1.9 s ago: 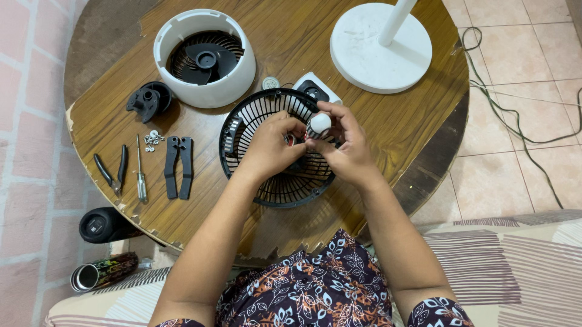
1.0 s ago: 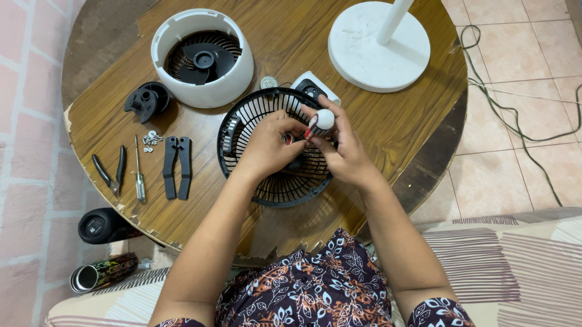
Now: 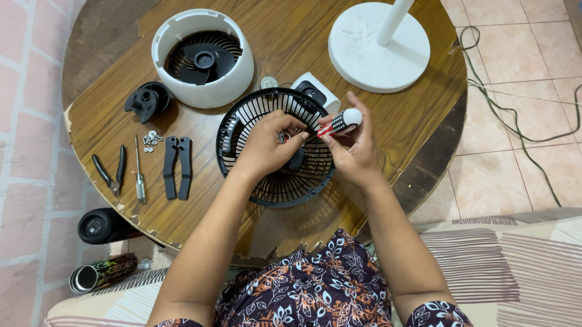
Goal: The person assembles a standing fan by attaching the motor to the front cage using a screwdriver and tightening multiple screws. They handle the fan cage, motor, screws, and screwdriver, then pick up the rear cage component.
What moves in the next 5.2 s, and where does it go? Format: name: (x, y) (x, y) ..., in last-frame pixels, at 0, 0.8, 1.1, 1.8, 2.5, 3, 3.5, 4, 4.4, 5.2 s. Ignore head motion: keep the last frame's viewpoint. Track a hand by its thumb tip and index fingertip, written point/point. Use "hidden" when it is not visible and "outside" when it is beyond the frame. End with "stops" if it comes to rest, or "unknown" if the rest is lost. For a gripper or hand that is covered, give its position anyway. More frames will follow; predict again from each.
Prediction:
red, white and black flag-pattern screwdriver: (333, 126) (333, 127) (334, 127) (366, 122) (366, 124) (389, 132) (379, 129) (359, 125) (359, 123) (326, 131)
black fan cage with motor: (277, 147) (277, 148) (277, 148) (277, 147) (279, 149) (277, 147) (277, 148) (278, 147) (279, 145) (266, 140)
left hand: (305, 136)/(301, 129) (303, 137)/(301, 131) (303, 137)/(301, 131) (297, 128)/(299, 127) (310, 142)/(301, 139) (304, 134)/(296, 135) (308, 135)/(298, 137) (307, 133)/(298, 134) (304, 128)/(300, 125) (149, 159)/(152, 146)
right hand: (323, 136)/(349, 94) (323, 135)/(349, 94) (323, 135)/(349, 95) (362, 124)/(396, 96) (371, 126)/(394, 103) (394, 128)/(401, 125) (380, 130)/(394, 130) (355, 138)/(372, 141) (360, 133)/(377, 126) (186, 175)/(171, 150)

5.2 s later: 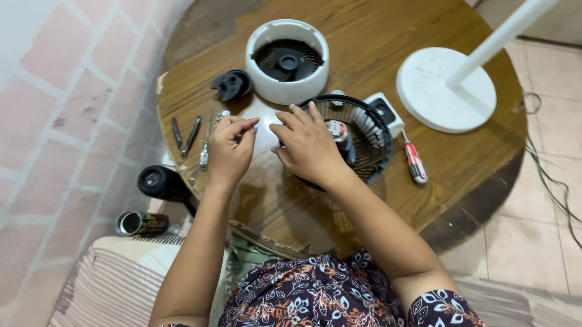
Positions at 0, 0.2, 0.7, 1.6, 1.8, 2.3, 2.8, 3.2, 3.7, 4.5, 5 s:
red, white and black flag-pattern screwdriver: (411, 154) (411, 154) (411, 154) (411, 154) (411, 154) (411, 154) (411, 154) (411, 149) (410, 163) (413, 152) (395, 151)
black fan cage with motor: (340, 143) (340, 143) (340, 143) (340, 143) (340, 143) (334, 145) (332, 148) (330, 146) (330, 150) stops
left hand: (250, 129)/(257, 119) (225, 134)/(227, 127) (218, 137)/(218, 131) (212, 140)/(220, 138) (233, 141)/(238, 140) (309, 137)/(312, 123) (350, 140)/(349, 122) (348, 137)/(346, 127) (354, 145)/(332, 133) (349, 149)/(353, 121) (357, 152)/(351, 135)
right hand: (276, 151)/(273, 126) (266, 162)/(260, 131) (267, 166)/(262, 135) (267, 163)/(262, 133) (271, 157)/(268, 130) (338, 151)/(338, 128) (395, 162)/(401, 142) (400, 173)/(415, 155) (400, 177)/(416, 165) (403, 175)/(413, 165) (399, 173)/(407, 154)

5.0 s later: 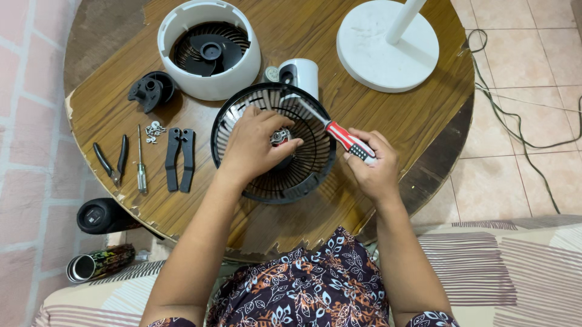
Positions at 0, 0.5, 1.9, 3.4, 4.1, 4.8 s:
red, white and black flag-pattern screwdriver: (338, 133) (339, 141) (326, 130) (323, 137) stops
black fan cage with motor: (274, 143) (272, 143) (286, 151) stops
left hand: (297, 144)/(288, 126) (292, 138)/(281, 124) (306, 144)/(290, 132) (306, 152)/(296, 138) stops
right hand: (348, 155)/(351, 132) (335, 142)/(344, 128) (309, 136)/(332, 125) (308, 146)/(320, 117) (315, 146)/(318, 118) (319, 140)/(318, 114)

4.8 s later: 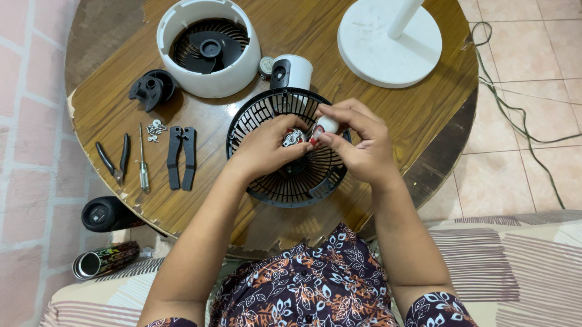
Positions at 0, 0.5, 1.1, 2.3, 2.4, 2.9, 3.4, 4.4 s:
right hand: (322, 135)/(321, 109) (322, 140)/(326, 104) (321, 142)/(325, 99) (313, 144)/(324, 92) (312, 145)/(319, 97) (316, 145)/(319, 101) (313, 142)/(316, 101) (320, 138)/(320, 102)

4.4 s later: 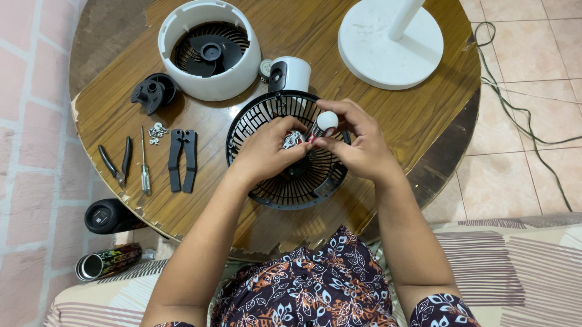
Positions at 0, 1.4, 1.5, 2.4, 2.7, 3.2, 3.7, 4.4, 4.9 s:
left hand: (306, 147)/(300, 133) (308, 147)/(301, 132) (307, 147)/(300, 131) (308, 146)/(301, 131) (309, 146)/(300, 131) (312, 148)/(312, 134) stops

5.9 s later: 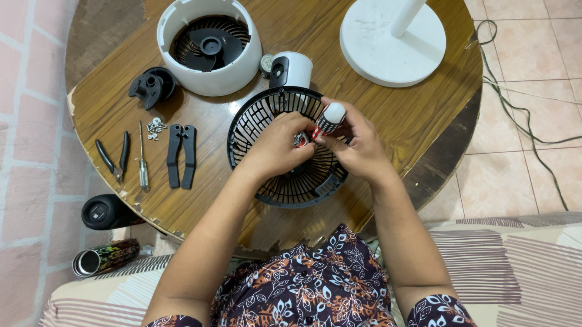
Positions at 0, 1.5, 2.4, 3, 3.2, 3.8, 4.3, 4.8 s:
red, white and black flag-pattern screwdriver: (327, 122) (327, 123) (326, 124) (328, 123) (328, 123) (326, 123) (330, 122) (359, 113)
right hand: (318, 138)/(323, 101) (317, 138)/(322, 100) (316, 143)/(322, 97) (319, 139)/(324, 98) (318, 139)/(324, 99) (322, 141)/(327, 92) (320, 142)/(328, 94) (342, 126)/(366, 84)

